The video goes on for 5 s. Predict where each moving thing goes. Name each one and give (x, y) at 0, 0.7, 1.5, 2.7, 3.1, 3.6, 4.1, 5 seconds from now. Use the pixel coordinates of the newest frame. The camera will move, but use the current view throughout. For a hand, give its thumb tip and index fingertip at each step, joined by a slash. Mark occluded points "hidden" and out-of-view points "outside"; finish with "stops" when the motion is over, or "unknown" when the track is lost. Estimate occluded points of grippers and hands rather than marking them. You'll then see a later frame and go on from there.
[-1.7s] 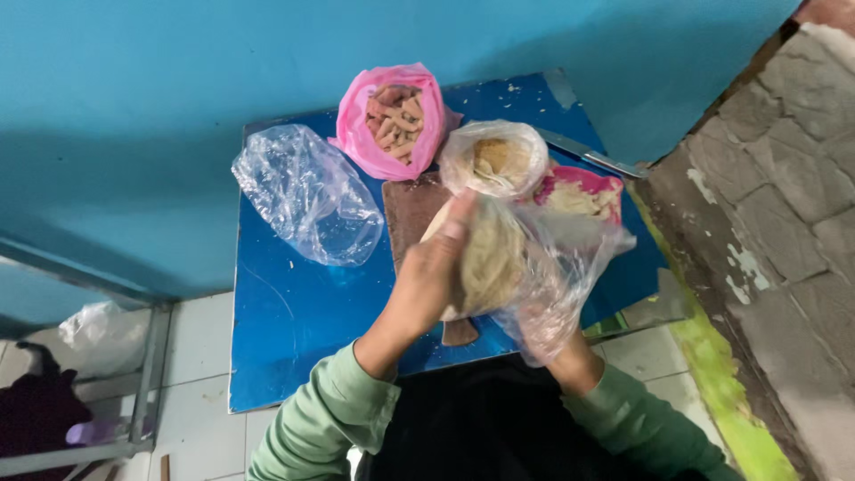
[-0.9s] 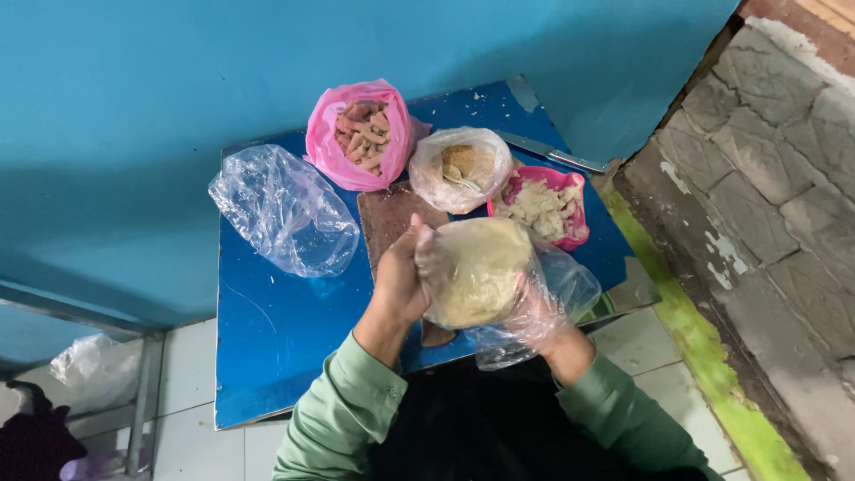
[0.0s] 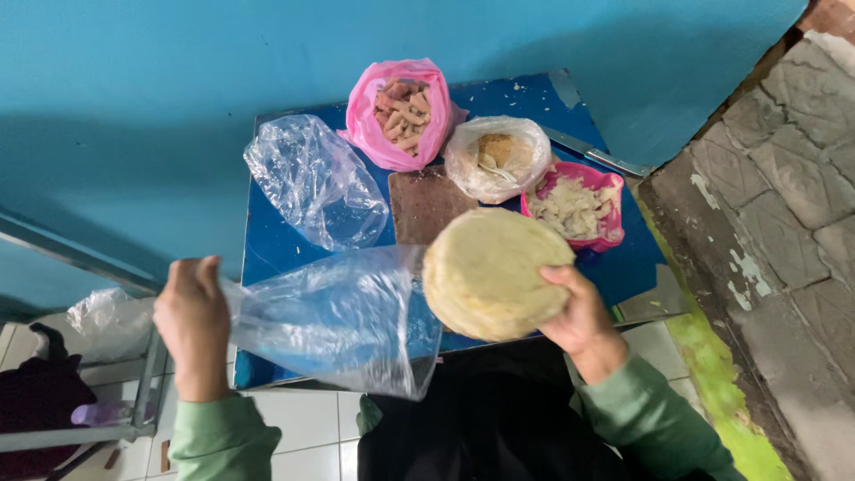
clear plastic wrapper bag: (341, 318) (294, 324) (291, 331) (291, 331) (291, 331) (301, 321) (312, 324) (363, 329)
thick stack of round wrappers: (497, 273) (453, 281) (453, 287) (449, 282) (456, 296) (465, 299) (517, 290) (427, 319)
thin stack of round wrappers: hidden hidden (456, 236) (391, 231) stops
left hand: (209, 257)/(205, 260) (414, 344)/(394, 317) (442, 334)/(425, 301) (429, 321)/(390, 288) (416, 325)/(397, 288) (399, 343)/(393, 327) (387, 342)/(386, 336) (468, 405)/(480, 376)
right hand: (550, 272)/(518, 249) (461, 340)/(447, 283) (496, 239)/(489, 213) (467, 248)/(471, 233) (465, 249)/(453, 255) (492, 265)/(465, 266) (561, 270)/(517, 277) (474, 337)/(454, 310)

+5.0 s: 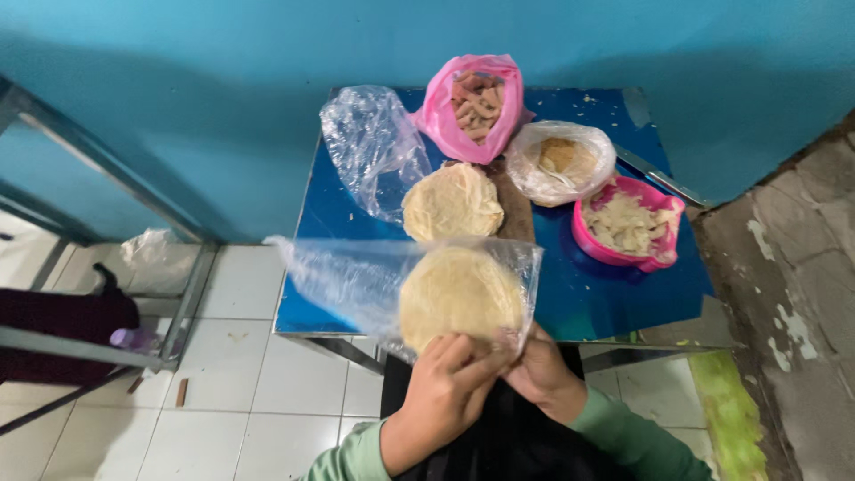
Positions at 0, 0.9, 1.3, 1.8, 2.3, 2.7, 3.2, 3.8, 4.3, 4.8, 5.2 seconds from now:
clear plastic wrapper bag: (407, 291) (650, 60) (563, 78) (589, 73) stops
thick stack of round wrappers: (461, 302) (681, 65) (584, 99) (586, 101) (584, 93) stops
thin stack of round wrappers: (452, 204) (452, 204) (452, 204) (459, 213) (458, 220) (468, 208) (470, 235) (500, 219) (480, 216) (479, 218) (477, 223)
wooden paddle cutting board: (497, 220) (497, 220) (497, 220) (497, 220) (497, 220) (497, 233) (496, 243) stops
left hand: (498, 384)/(517, 358) (395, 300)/(396, 266) (407, 285)/(410, 252) (436, 218)/(427, 188) (441, 223)/(420, 195) (451, 215)/(438, 189) (445, 224)/(431, 208) (435, 185)/(442, 197) (459, 221)/(474, 214) (458, 224)/(480, 231) (448, 221)/(475, 232)
right hand: (506, 327)/(490, 299) (715, 36)/(709, 28) (655, 52)/(659, 47) (602, 158)/(620, 83) (505, 258)/(510, 246) (487, 349)/(489, 334) (471, 324)/(474, 296) (507, 252)/(504, 209) (502, 220)/(502, 191) (488, 276)/(490, 254) (491, 268)/(490, 253)

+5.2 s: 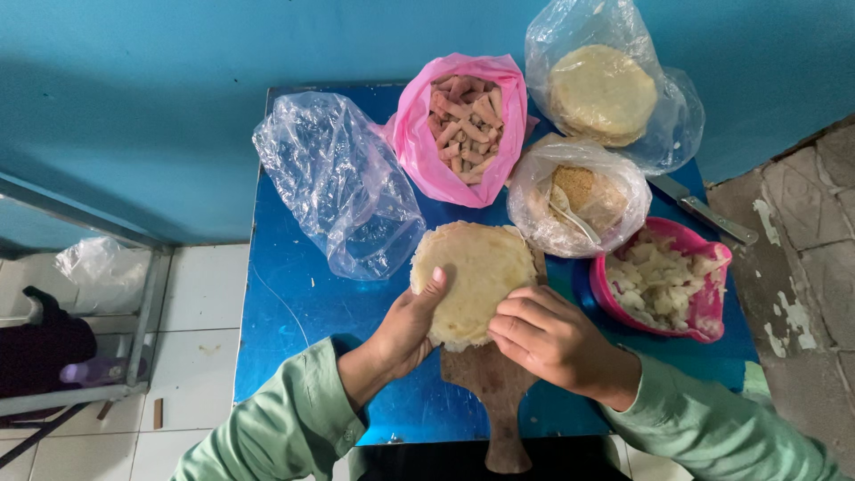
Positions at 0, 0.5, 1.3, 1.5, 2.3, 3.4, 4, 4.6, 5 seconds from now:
thin stack of round wrappers: (473, 283) (476, 275) (485, 285) (491, 297) (497, 299) (494, 299) (490, 307) (414, 361) (402, 374)
single thin round wrapper: hidden hidden (485, 276) (491, 286) (497, 286) (494, 288) (495, 287) (517, 310) (544, 306)
left hand: (435, 269)/(467, 269) (414, 275)/(460, 271) (481, 357)/(485, 283) (487, 350)/(495, 299) (490, 347)/(493, 299) (476, 345)/(485, 301) (478, 336)/(480, 287) (382, 381)/(389, 336) (346, 381)/(313, 312)
right hand: (492, 338)/(491, 325) (497, 331)/(495, 321) (506, 320)/(508, 312) (503, 325)/(506, 318) (494, 331)/(493, 327) (498, 356)/(497, 337) (529, 293)/(520, 284) (558, 257)/(540, 251) (560, 280)/(535, 248)

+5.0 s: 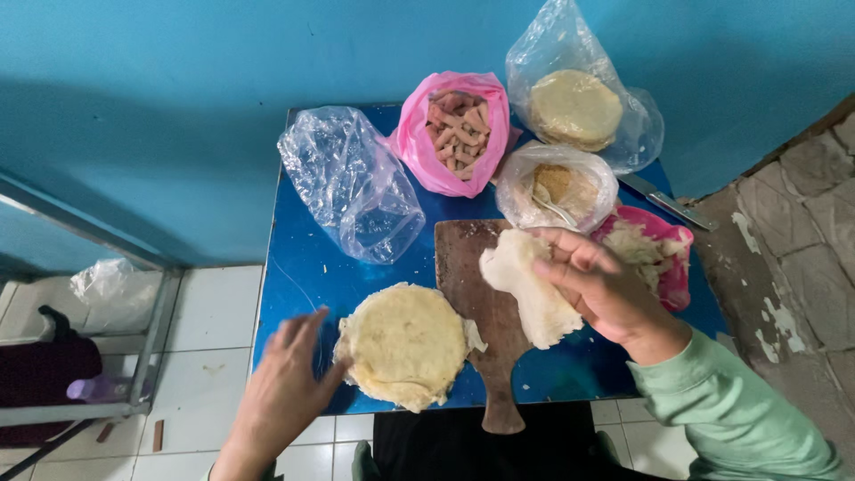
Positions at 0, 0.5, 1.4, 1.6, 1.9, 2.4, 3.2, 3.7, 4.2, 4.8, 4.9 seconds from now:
thin stack of round wrappers: (405, 345) (405, 345) (405, 345) (405, 345) (405, 350) (383, 361) (422, 366) (432, 354) (371, 292) (414, 270) (419, 267)
single thin round wrapper: (529, 283) (500, 309) (485, 292) stops
left hand: (352, 361)/(323, 299) (482, 316)/(487, 282) (453, 337)/(458, 319) (461, 345)/(468, 300) (403, 320)/(388, 287) (383, 332)/(361, 334) (389, 370)/(408, 330) (396, 365)/(421, 328) (341, 312)/(360, 283) (386, 269)/(400, 256) (390, 272)/(403, 255)
right hand: (543, 262)/(521, 238) (521, 295)/(514, 279) (543, 340)/(525, 320) (544, 351)/(528, 328) (539, 366)/(531, 340) (482, 426)/(481, 404) (484, 430)/(476, 414) (494, 432)/(492, 398) (567, 331)/(569, 312) (528, 342)/(530, 323) (520, 349)/(522, 330)

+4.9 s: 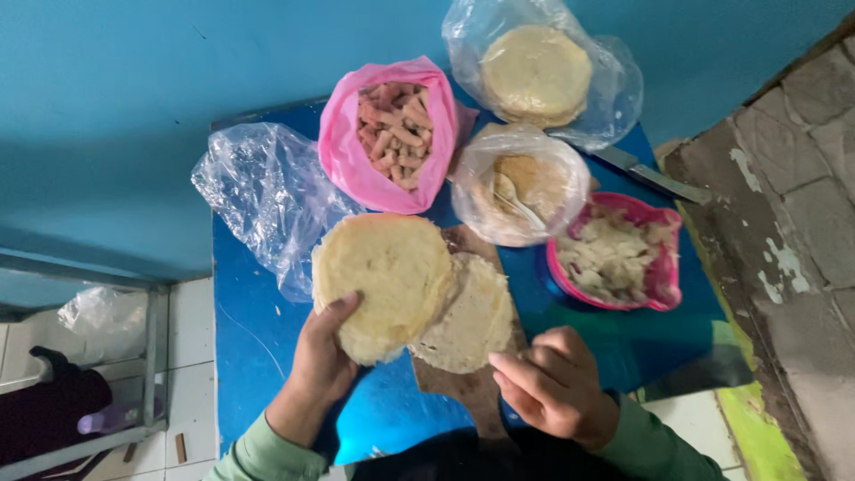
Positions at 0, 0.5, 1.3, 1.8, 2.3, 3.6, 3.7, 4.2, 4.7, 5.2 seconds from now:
thin stack of round wrappers: (383, 285) (407, 313) (374, 277) (381, 299) (393, 336) (400, 397) (375, 386) (308, 353) (342, 324) (370, 318)
single thin round wrapper: hidden hidden hidden hidden outside (415, 376) (417, 328) (412, 380) (412, 404) outside
left hand: (351, 300)/(367, 270) (371, 324)/(391, 296) (338, 296)/(360, 268) (365, 353)/(370, 292) (368, 378)/(377, 314) (375, 435)/(374, 364) (352, 428)/(350, 363) (286, 400)/(292, 348) (320, 365)/(339, 314) (397, 357)/(400, 330)
right hand: (499, 368)/(497, 353) (501, 370)/(503, 346) (468, 414)/(459, 400) (467, 401)/(458, 388) (453, 393)/(432, 394) (435, 217)/(440, 214) (436, 211)/(438, 204) (448, 340)/(438, 325) (457, 369)/(443, 354) (408, 376)/(400, 371)

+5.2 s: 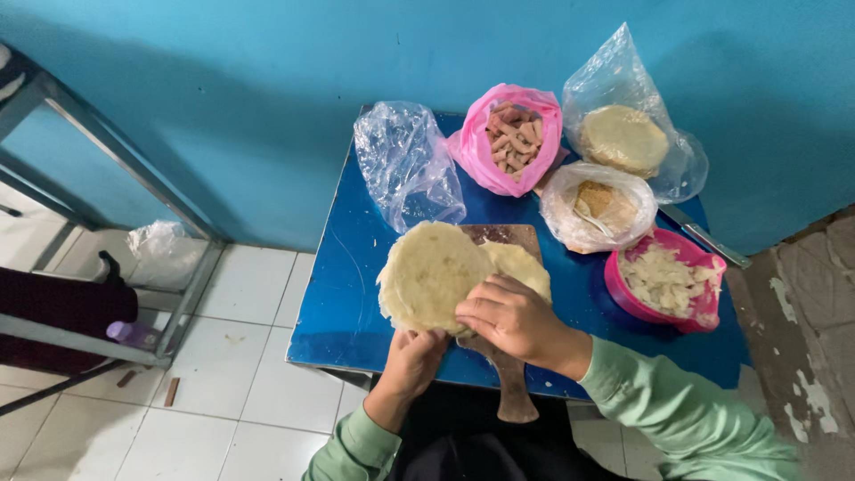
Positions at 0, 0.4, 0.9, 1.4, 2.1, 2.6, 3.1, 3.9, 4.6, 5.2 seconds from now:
thin stack of round wrappers: (436, 278) (442, 279) (449, 283) (450, 284) (457, 292) (460, 296) (470, 299) (405, 278) (378, 293) (380, 292)
single thin round wrapper: hidden hidden (450, 278) (455, 276) (465, 272) (473, 275) (481, 271) (529, 279) (503, 288) (503, 288)
left hand: (437, 330)/(444, 310) (449, 334)/(453, 306) (454, 337)/(459, 301) (446, 324)/(449, 303) (459, 322)/(461, 302) (462, 330)/(456, 299) (468, 334)/(465, 301) (404, 309)/(395, 282) (393, 320)/(372, 297) (392, 315)/(377, 294)
right hand: (460, 324)/(458, 314) (463, 327)/(463, 311) (470, 314)/(469, 306) (463, 335)/(467, 307) (490, 294)/(478, 272) (490, 285)/(491, 282) (469, 300)/(479, 277) (582, 259)/(565, 248) (502, 327)/(481, 292) (480, 323)/(475, 278)

